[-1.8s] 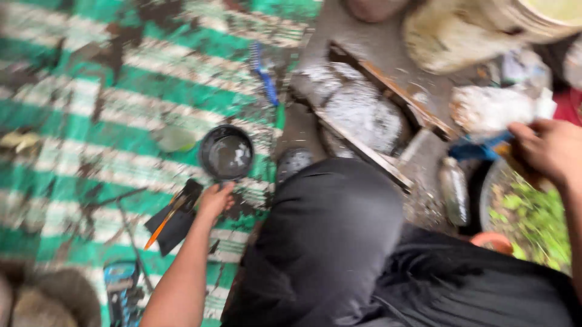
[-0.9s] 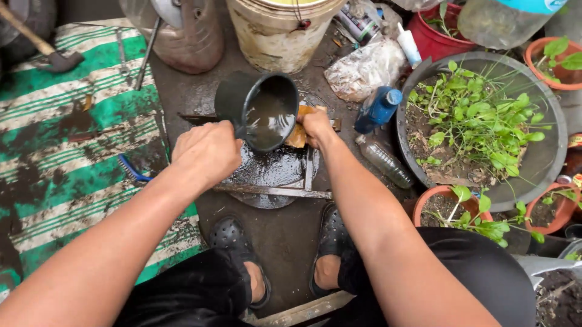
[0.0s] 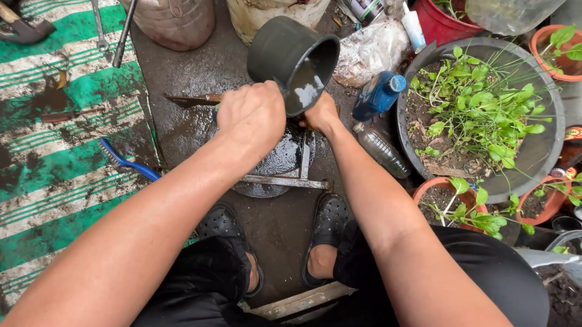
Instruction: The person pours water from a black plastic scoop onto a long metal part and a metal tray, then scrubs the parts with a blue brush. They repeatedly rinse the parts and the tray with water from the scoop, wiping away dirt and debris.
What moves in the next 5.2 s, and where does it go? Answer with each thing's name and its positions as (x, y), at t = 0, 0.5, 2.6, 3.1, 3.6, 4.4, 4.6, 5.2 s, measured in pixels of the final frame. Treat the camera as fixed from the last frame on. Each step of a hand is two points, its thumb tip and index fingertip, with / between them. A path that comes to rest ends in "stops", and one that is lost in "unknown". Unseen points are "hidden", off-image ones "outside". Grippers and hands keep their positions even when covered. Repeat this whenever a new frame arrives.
black plastic water scoop: (293, 64) (301, 54) outside hidden hidden (286, 88) (296, 69) (368, 109)
small yellow-brown scrubbing pad: hidden hidden (323, 93) (336, 84) (332, 92) (326, 105) (356, 105) (407, 135)
left hand: (273, 101)/(268, 106) (276, 90)/(276, 97) outside unknown
right hand: (296, 97)/(300, 105) (312, 100)/(311, 107) (327, 95)/(320, 89) (339, 83)/(332, 81) (343, 59)/(337, 70) (332, 94)/(326, 98) (366, 56)/(344, 84) (392, 119)/(393, 121)

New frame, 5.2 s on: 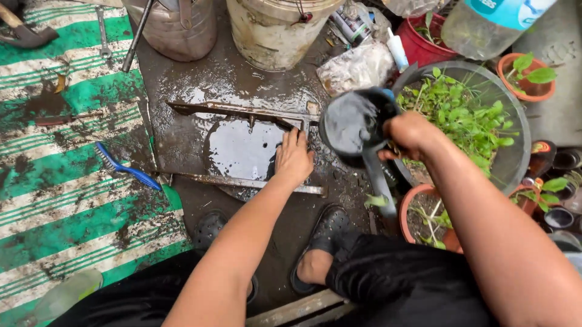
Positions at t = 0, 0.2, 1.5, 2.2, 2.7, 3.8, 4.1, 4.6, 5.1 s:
black plastic water scoop: (356, 124) (347, 147) (331, 124) (323, 114) (350, 139) (319, 183) (311, 182) (270, 169) (275, 170)
small yellow-brown scrubbing pad: (393, 148) hidden hidden (360, 135) hidden hidden hidden hidden hidden
left hand: (314, 152)/(306, 135) (312, 145)/(304, 121) (281, 124)/(283, 116) (289, 123)/(279, 113) (312, 158)/(312, 133) (295, 207)/(277, 178) (255, 195)/(230, 171) (232, 199)/(210, 173) (217, 165)/(213, 174)
right hand: (379, 133)/(380, 135) (370, 149)/(379, 153) (337, 129)/(346, 128) (345, 117)/(345, 117) (371, 145)/(376, 134) (333, 180)/(343, 161) (334, 176)/(340, 155) (278, 160)/(292, 140) (282, 158)/(289, 135)

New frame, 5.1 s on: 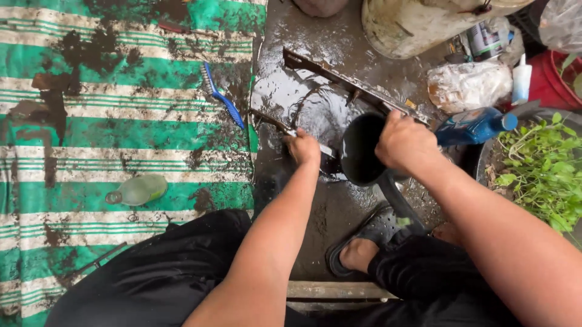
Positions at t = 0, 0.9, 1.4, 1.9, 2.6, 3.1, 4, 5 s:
black plastic water scoop: (368, 150) (391, 168) (310, 124) (419, 159) (453, 144) outside outside (530, 138)
left hand: (303, 126)/(290, 134) (275, 126)/(274, 127) (268, 119)/(266, 120) (295, 119)/(271, 130) (353, 170)/(357, 169) (380, 167)/(358, 172) (377, 175)/(358, 174) (385, 154)/(375, 146)
right hand: (383, 142)/(397, 122) (411, 163)/(426, 148) (336, 117)/(340, 106) (441, 150)/(451, 139) (484, 134)/(490, 122) outside outside/(454, 1) (572, 205)/(577, 218)

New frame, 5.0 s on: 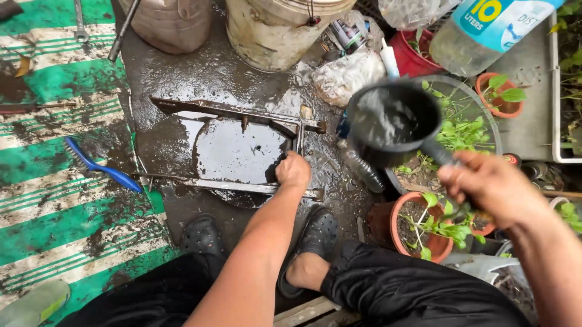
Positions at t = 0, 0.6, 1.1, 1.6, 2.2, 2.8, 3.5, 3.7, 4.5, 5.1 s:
black plastic water scoop: (394, 123) (342, 162) (344, 170) (347, 156) (352, 163) (356, 193) (359, 139) (349, 138) (285, 107) (329, 118)
left hand: (299, 163)/(290, 157) (304, 148)/(294, 146) (305, 137)/(303, 139) (302, 133)/(297, 152) (310, 159)/(293, 157) (311, 204)/(298, 194) (318, 132)/(324, 123) (310, 129)/(313, 131) (203, 109)/(203, 110) (251, 112)/(254, 109)
right hand: (441, 172)/(448, 182) (386, 201)/(391, 200) (390, 213)/(396, 210) (383, 195)/(388, 194) (386, 201)/(393, 199) (394, 219)/(401, 215) (390, 173)/(398, 180) (384, 173)/(388, 178) (309, 143)/(322, 147) (359, 146)/(368, 156)

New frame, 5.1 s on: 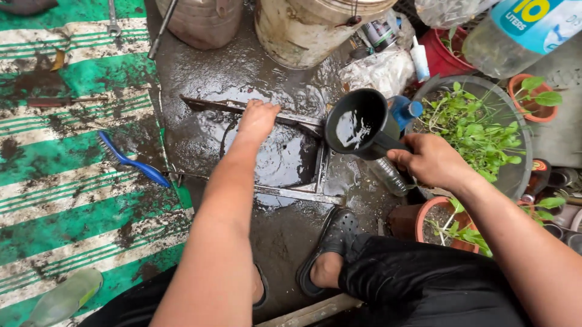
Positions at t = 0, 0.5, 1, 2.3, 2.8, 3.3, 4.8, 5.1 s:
black plastic water scoop: (361, 124) (388, 132) (437, 118) (408, 156) (441, 147) (463, 153) (307, 150) (316, 143)
long rusty metal swingarm frame: (266, 153) (263, 151) (280, 176) (258, 156) (270, 157) (269, 155) (261, 154) (263, 157)
left hand: (275, 111)/(278, 109) (277, 194)/(281, 184) (291, 201)/(290, 175) (312, 171)/(330, 149) (358, 178)/(367, 152) (373, 159)/(364, 135) (267, 171)/(244, 136) (245, 172)/(226, 141)
right hand: (392, 154)/(400, 165) (414, 165)/(422, 174) (451, 160)/(456, 169) (445, 205)/(463, 197) (479, 197)/(509, 210) (493, 203)/(516, 205) (351, 197)/(364, 177) (362, 195)/(373, 176)

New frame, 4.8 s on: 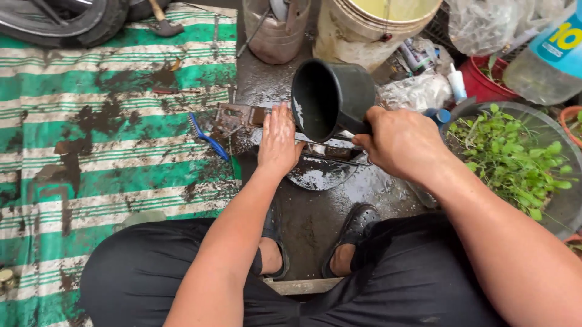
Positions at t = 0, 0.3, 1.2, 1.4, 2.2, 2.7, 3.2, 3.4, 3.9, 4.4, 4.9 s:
black plastic water scoop: (332, 100) (339, 95) (362, 84) (403, 70) (389, 12) (384, 18) outside (446, 18) (293, 111) (387, 124) (443, 132)
long rusty metal swingarm frame: (300, 132) (301, 133) (309, 132) (313, 132) (321, 128) (317, 126) (316, 128) (321, 128) (322, 144) (312, 130) (317, 132)
left hand: (303, 144)/(290, 112) (286, 141)/(275, 113) (295, 137)/(294, 129) (294, 139)/(298, 130) (273, 122)/(272, 111) (270, 117)/(262, 109) (282, 117)/(262, 106) (289, 116)/(246, 112) (265, 141)/(246, 104) (323, 134)/(305, 108) (382, 160)/(379, 145)
right hand: (361, 139)/(375, 128) (369, 136)/(382, 127) (392, 137)/(416, 128) (425, 123)/(450, 115) (404, 20)/(420, 13) (399, 2)/(403, 9) outside (498, 41)/(498, 56) (346, 128)/(360, 119) (463, 151)/(469, 159) (519, 166)/(521, 167)

